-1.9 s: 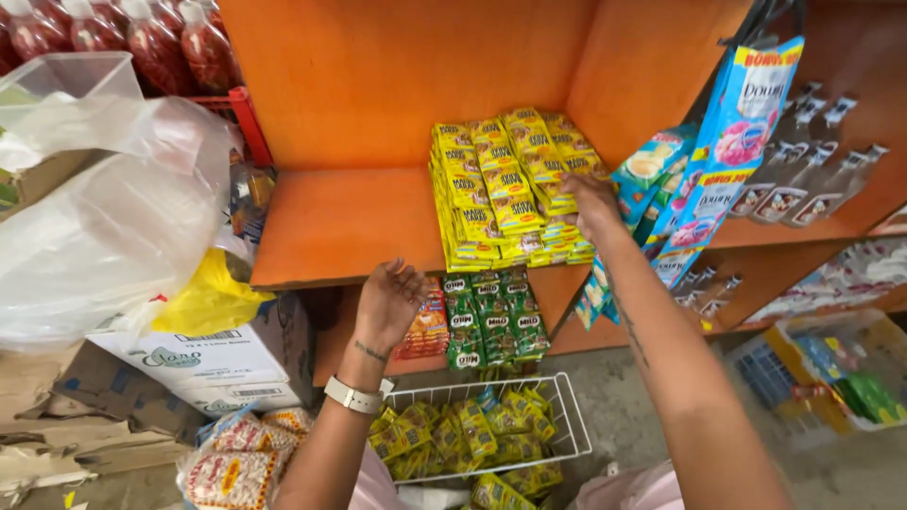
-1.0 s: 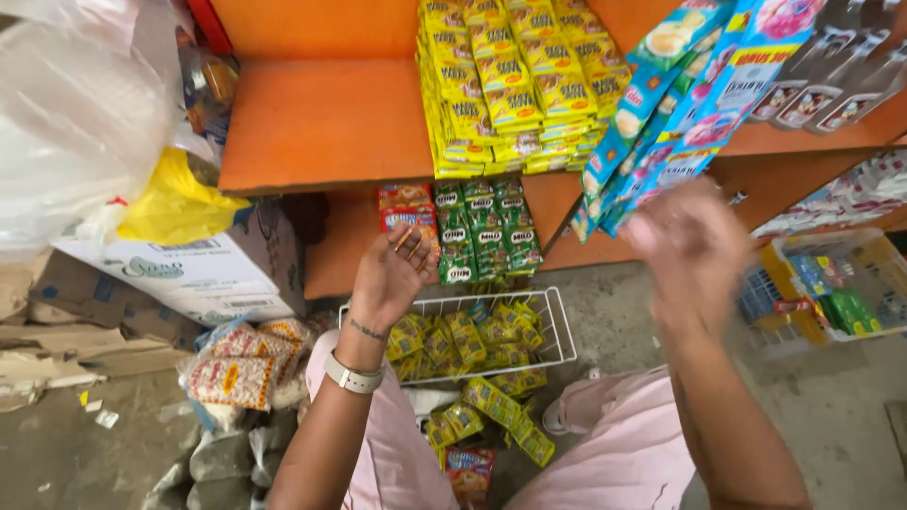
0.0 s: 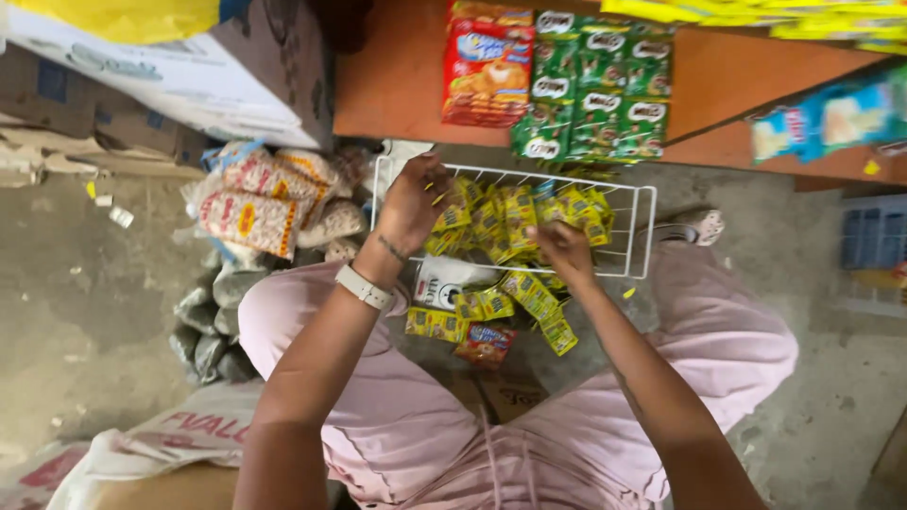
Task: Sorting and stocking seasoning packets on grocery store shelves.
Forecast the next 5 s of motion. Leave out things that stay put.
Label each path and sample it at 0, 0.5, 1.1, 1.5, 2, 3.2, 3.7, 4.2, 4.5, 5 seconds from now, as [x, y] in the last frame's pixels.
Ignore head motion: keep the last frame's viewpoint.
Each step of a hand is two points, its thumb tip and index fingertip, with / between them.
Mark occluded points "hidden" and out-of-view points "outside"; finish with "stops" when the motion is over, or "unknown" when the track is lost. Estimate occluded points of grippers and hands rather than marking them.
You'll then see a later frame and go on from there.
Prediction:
yellow Magic Sarap sachet strip: hidden hidden hidden hidden hidden [705, 125] [518, 161] [484, 210] [465, 192] [452, 129]
left hand: [428, 161]/[433, 164] [413, 148]/[418, 140] [409, 140]/[414, 131] [420, 141]/[422, 135] [434, 125]/[438, 112] [545, 255]/[544, 161] [523, 159]/[518, 141] [453, 112]/[462, 123] [422, 102]/[432, 102] [426, 103]/[438, 84]
right hand: [533, 232]/[536, 237] [473, 221]/[477, 213] [532, 237]/[535, 225] [509, 230]/[509, 207] [468, 141]/[473, 125] [847, 123]/[880, 17] [602, 196]/[631, 146] [485, 251]/[480, 222] [485, 243]/[479, 228] [480, 230]/[476, 207]

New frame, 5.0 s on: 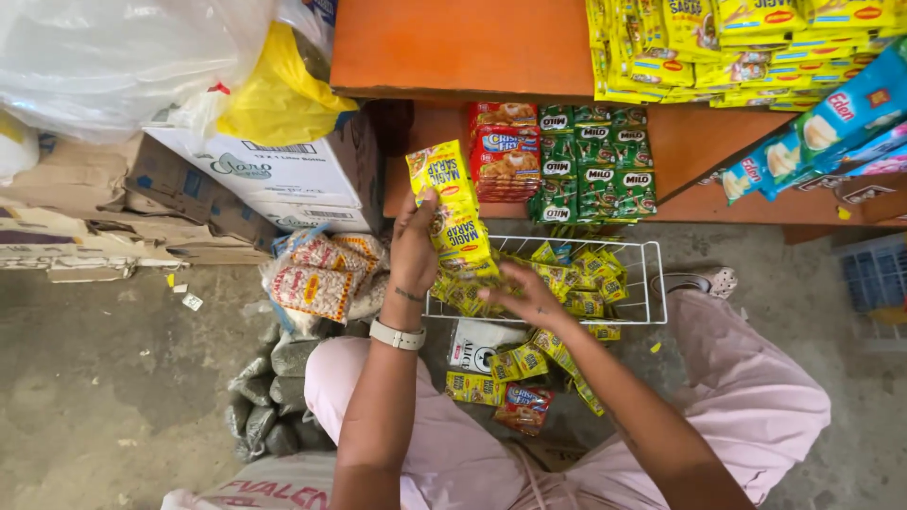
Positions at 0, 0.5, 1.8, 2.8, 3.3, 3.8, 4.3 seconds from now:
yellow Magic Sarap sachet strip: [452, 213] [473, 200] [487, 221] [513, 227] [539, 229] [506, 234] [536, 202]
left hand: [430, 194]/[439, 180] [460, 201]/[465, 183] [472, 201]/[462, 198] [473, 211]/[482, 196] [502, 238]/[503, 209] [469, 218]/[489, 190] [496, 219]/[480, 183]
right hand: [482, 295]/[478, 276] [492, 196]/[488, 176] [502, 208]/[502, 198] [535, 204]/[519, 205] [538, 218]/[527, 210] [512, 232]/[504, 209] [550, 187]/[532, 171]

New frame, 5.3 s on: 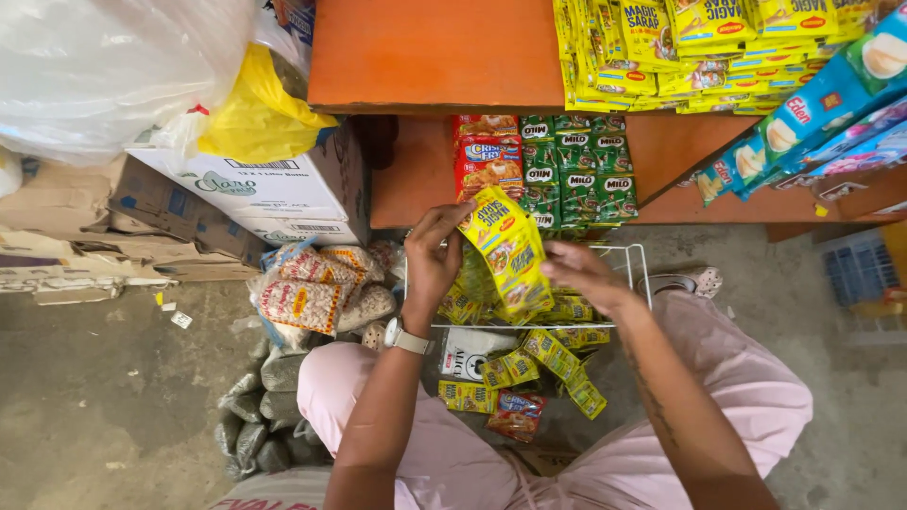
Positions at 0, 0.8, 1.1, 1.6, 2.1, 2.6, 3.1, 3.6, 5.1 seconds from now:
yellow Magic Sarap sachet strip: [507, 252] [491, 235] [485, 234] [490, 237] [511, 225] [530, 258] [557, 292] [547, 294] [525, 281]
left hand: [455, 230]/[471, 201] [474, 236]/[484, 216] [484, 237]/[473, 215] [487, 235]/[480, 218] [504, 252]/[496, 223] [481, 259]/[497, 224] [506, 280]/[510, 227] [481, 269]/[496, 232] [474, 265]/[497, 230]
right hand: [546, 268]/[530, 257] [499, 242]/[500, 222] [493, 241]/[495, 220] [502, 252]/[511, 224] [512, 236]/[509, 225] [522, 254]/[525, 212] [538, 260]/[529, 245] [536, 274]/[530, 241] [550, 288]/[532, 276]

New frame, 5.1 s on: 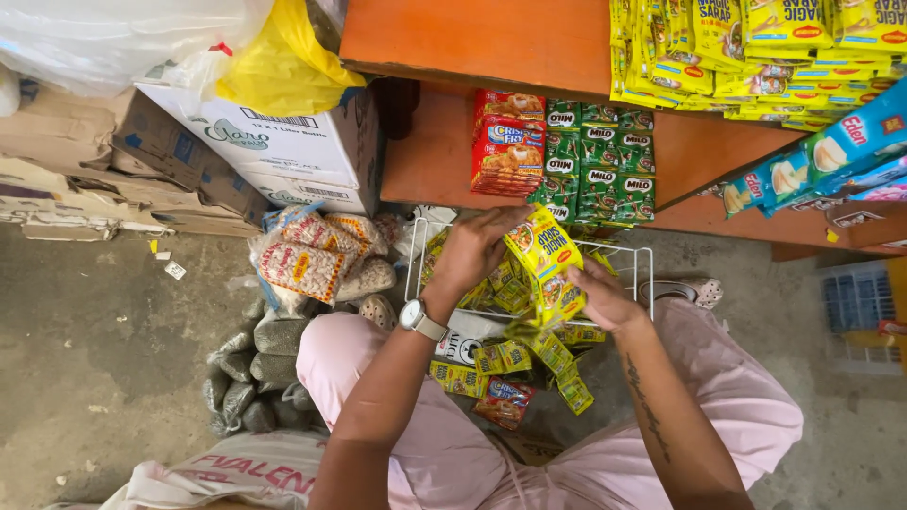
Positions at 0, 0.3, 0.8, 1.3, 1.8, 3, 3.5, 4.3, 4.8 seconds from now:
yellow Magic Sarap sachet strip: [547, 262] [530, 256] [528, 227] [504, 236] [483, 246] outside outside outside hidden
left hand: [499, 240]/[530, 206] [503, 242]/[526, 201] [541, 262]/[538, 216] [501, 216]/[504, 204] [448, 187]/[454, 183] [525, 205]/[542, 207] [520, 196]/[534, 191] [513, 198]/[520, 194] [485, 205]/[493, 202]
right hand: [569, 272]/[551, 258] [541, 259]/[530, 237] [539, 230]/[544, 217] [514, 286]/[507, 263] [517, 321]/[514, 257] outside outside [906, 42]/outside [586, 223]/[580, 215]

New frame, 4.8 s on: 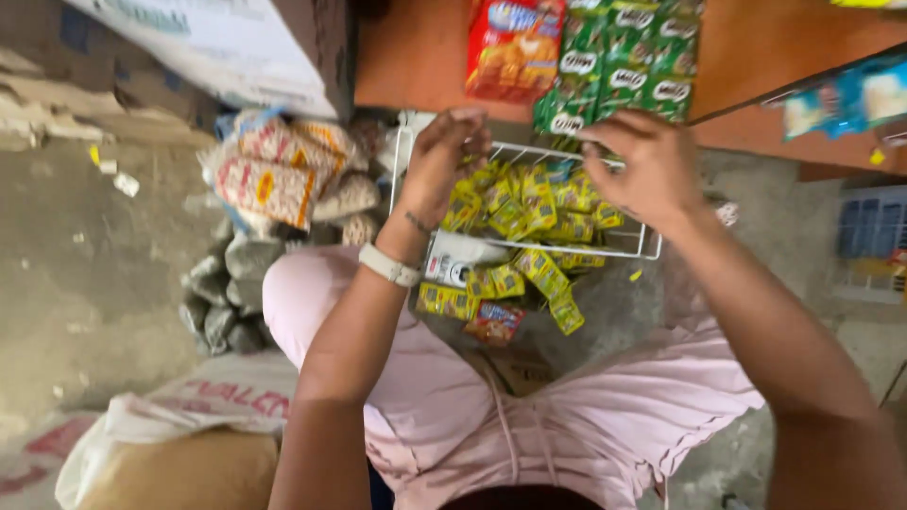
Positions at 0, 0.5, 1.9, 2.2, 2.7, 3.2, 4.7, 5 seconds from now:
yellow Magic Sarap sachet strip: hidden hidden [528, 103] [591, 58] [561, 174] [511, 182] [539, 172] [544, 159]
left hand: [468, 122]/[478, 117] [440, 120]/[448, 103] [513, 147]/[482, 72] [525, 171]/[522, 154] [532, 192]/[537, 194] [520, 132]/[530, 133] [522, 120]/[534, 122] [524, 146]/[534, 119]
right hand: [591, 148]/[584, 137] [453, 224]/[456, 214] [560, 98]/[553, 108] [767, 56]/[756, 48] [692, 147]/[686, 138] [515, 216]/[506, 199] [547, 190]/[543, 172] [547, 195]/[545, 166]

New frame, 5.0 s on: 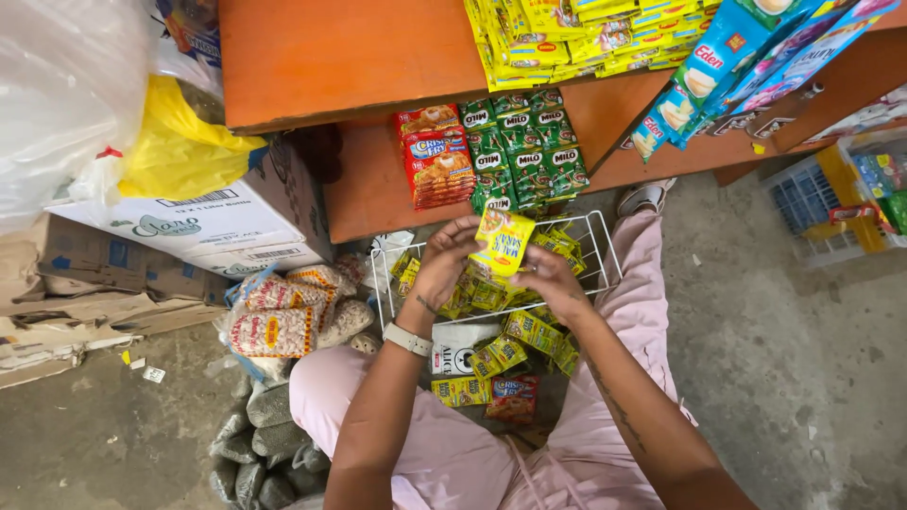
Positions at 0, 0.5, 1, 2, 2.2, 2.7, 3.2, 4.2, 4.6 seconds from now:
yellow Magic Sarap sachet strip: [502, 246] [500, 255] [504, 253] [479, 227] [485, 240] [455, 222] [448, 231] [470, 247] [479, 242]
left hand: [482, 241]/[484, 220] [478, 222]/[490, 219] [494, 243]/[497, 227] [469, 219]/[471, 209] [464, 213]/[470, 211] [445, 212]/[436, 210] [414, 209]/[419, 201] [399, 266]/[461, 218] [405, 260]/[463, 216]
right hand: [514, 273]/[505, 251] [510, 267]/[503, 248] [530, 240]/[520, 231] [498, 248]/[493, 239] [497, 218]/[493, 208] [469, 242]/[465, 186] [461, 275]/[454, 248] [460, 294]/[466, 279] [477, 273]/[507, 244]

